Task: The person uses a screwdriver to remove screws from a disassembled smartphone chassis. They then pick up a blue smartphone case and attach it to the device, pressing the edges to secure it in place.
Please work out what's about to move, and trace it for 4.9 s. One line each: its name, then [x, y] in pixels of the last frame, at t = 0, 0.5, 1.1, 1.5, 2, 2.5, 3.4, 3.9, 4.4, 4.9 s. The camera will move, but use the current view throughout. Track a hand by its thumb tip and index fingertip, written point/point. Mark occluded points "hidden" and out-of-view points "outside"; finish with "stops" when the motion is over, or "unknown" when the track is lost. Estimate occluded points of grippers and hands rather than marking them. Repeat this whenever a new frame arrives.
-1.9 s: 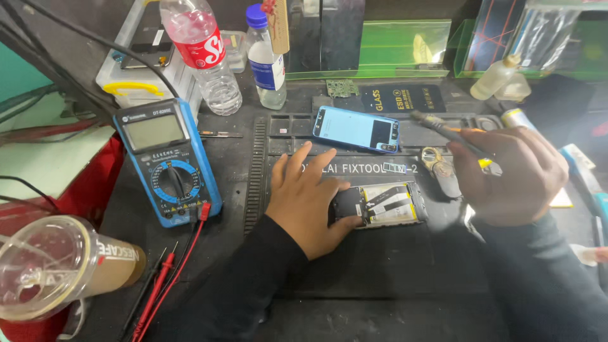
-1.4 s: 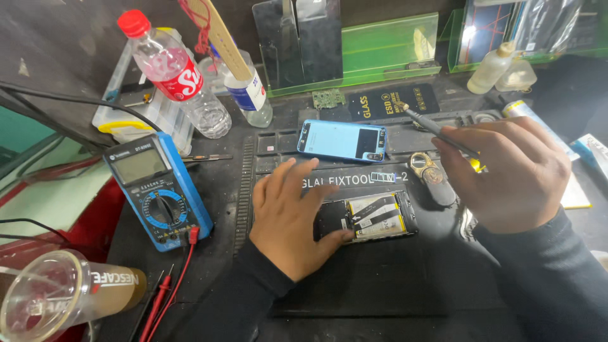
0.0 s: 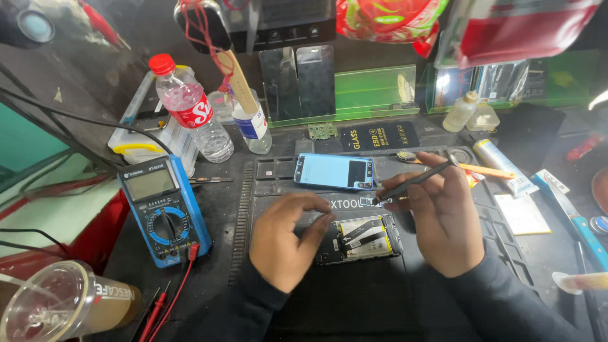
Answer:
dark precision screwdriver: [415, 180] [388, 212] [376, 220] [386, 217] [383, 218] [390, 204] [350, 227] [342, 233] [337, 236] [325, 244]
smartphone chassis: [356, 239] [356, 239] [356, 239] [356, 239] [356, 239] [356, 239] [348, 241] [345, 242] [344, 243] [348, 240]
left hand: [330, 215]/[327, 211] [343, 236]/[340, 234] [343, 235]/[344, 235] [341, 230]/[342, 228] [338, 230]/[339, 228] [346, 237]/[338, 211] [317, 270]/[313, 224] [318, 268]/[313, 225] stops
right hand: [415, 184]/[416, 162] [378, 226]/[424, 190] [366, 238]/[403, 208] [371, 232]/[428, 198] [368, 232]/[419, 212] [378, 217]/[433, 185] [349, 249]/[362, 205] [342, 250]/[348, 208] [340, 252]/[342, 211] [338, 257]/[338, 222]

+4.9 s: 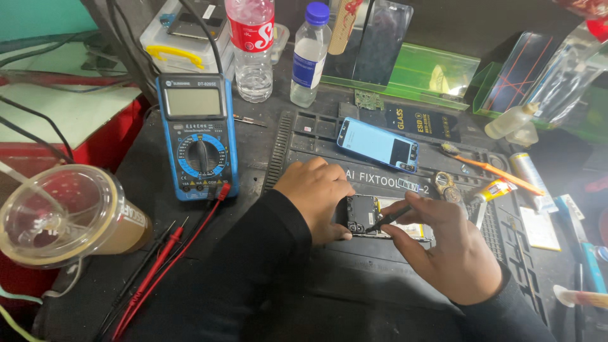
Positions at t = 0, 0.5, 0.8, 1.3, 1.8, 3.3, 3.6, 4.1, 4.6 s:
dark precision screwdriver: [393, 217] [372, 226] [369, 230] [369, 228] [386, 218] [529, 249] stops
smartphone chassis: [378, 218] [368, 217] [364, 220] [359, 218] [374, 219] [328, 160] [309, 156] [312, 155] [348, 181]
blue phone back cover: [378, 145] [378, 145] [378, 145] [378, 145] [378, 145] [403, 128] [401, 136] [375, 177] hidden
left hand: [351, 236]/[350, 194] [349, 234]/[348, 191] [345, 231]/[348, 194] [346, 230]/[347, 194] [366, 233]/[344, 203] [293, 114]/[304, 107] [249, 103]/[280, 96] [234, 103]/[294, 90] [308, 143]/[353, 140]
right hand: [393, 232]/[412, 198] [379, 222]/[399, 219] [379, 221]/[412, 225] [387, 226]/[394, 221] [396, 219]/[401, 214] [415, 158]/[448, 117] [427, 168]/[451, 127] [395, 214]/[405, 162] [322, 289]/[334, 171]

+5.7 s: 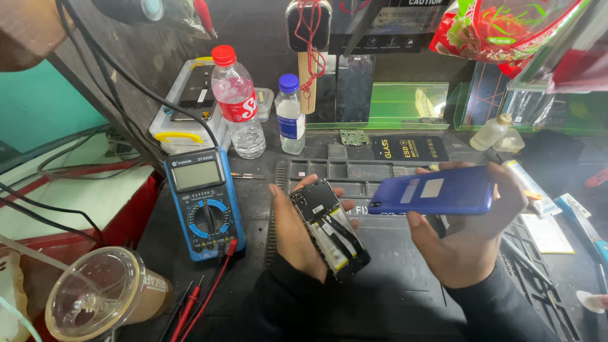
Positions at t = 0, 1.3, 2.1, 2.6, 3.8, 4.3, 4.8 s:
smartphone chassis: [330, 230] [330, 221] [347, 214] [378, 220] [384, 234] [388, 240] [369, 228]
blue phone back cover: [432, 192] [329, 217] [346, 212] [377, 219] [384, 232] [388, 238] [370, 226]
left hand: [269, 190]/[316, 177] [286, 190]/[299, 170] [313, 190]/[336, 185] [353, 221]/[365, 199] [383, 239]/[388, 217] [375, 237]/[386, 229] [369, 228]/[365, 218]
right hand: [415, 214]/[485, 171] [336, 261]/[351, 207] [371, 234]/[373, 228] [408, 227]/[415, 215] [386, 239]/[386, 222] [387, 245]/[384, 232] [382, 236]/[384, 219]

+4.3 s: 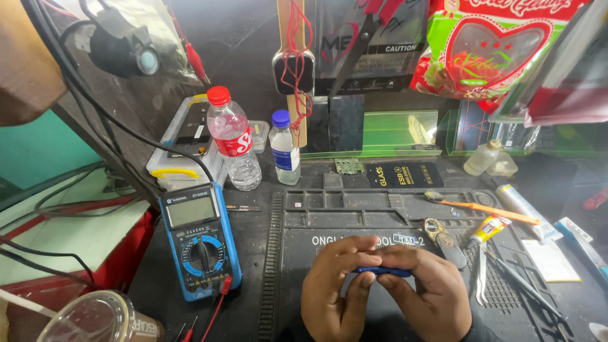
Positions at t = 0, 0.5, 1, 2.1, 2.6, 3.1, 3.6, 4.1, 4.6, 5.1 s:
smartphone chassis: [382, 273] [363, 260] [355, 265] [336, 254] [365, 260] [370, 260] [377, 262] [374, 260] [335, 237] [299, 259]
blue phone back cover: [382, 271] [363, 258] [355, 264] [336, 252] [365, 259] [370, 259] [377, 261] [374, 259] [335, 237] [293, 261]
left hand: [366, 271]/[378, 262] [360, 262]/[356, 251] [369, 258]/[367, 258] [352, 246]/[347, 242] [361, 263]/[352, 250] [367, 261]/[356, 256] [374, 265]/[376, 251] [353, 260]/[360, 253] [362, 254]/[331, 205] [306, 235]/[312, 197]
right hand: [383, 277]/[379, 263] [378, 268]/[378, 250] [378, 268]/[376, 257] [360, 260]/[350, 253] [367, 269]/[358, 253] [375, 265]/[369, 255] [384, 267]/[383, 255] [376, 272]/[373, 244] [414, 226]/[397, 193] [405, 246]/[408, 238]

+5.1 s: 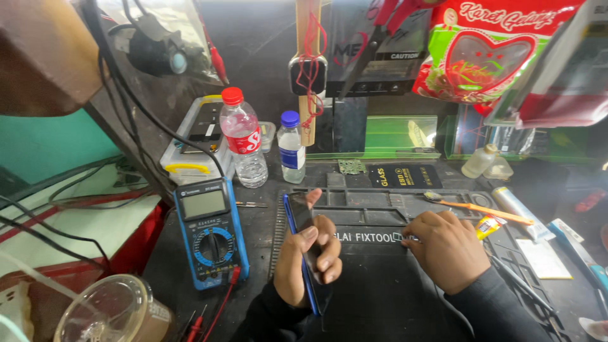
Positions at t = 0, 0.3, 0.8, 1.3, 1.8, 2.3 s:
smartphone chassis: [306, 252] [329, 257] [347, 251] [351, 250] [348, 245] [359, 275]
blue phone back cover: [301, 254] [329, 257] [347, 251] [351, 250] [348, 245] [359, 275]
SIM card tray: [402, 237] [396, 237] [398, 234] [395, 235] [386, 233] hidden
left hand: [314, 229]/[319, 194] [349, 244]/[326, 206] [383, 255]/[335, 203] [390, 266]/[334, 202] [381, 256]/[329, 196] [377, 251]/[368, 230]
right hand: [405, 244]/[407, 237] [404, 242]/[410, 238] [390, 245]/[395, 242] [391, 244]/[393, 243] [405, 242]/[401, 205] [414, 240]/[411, 210]

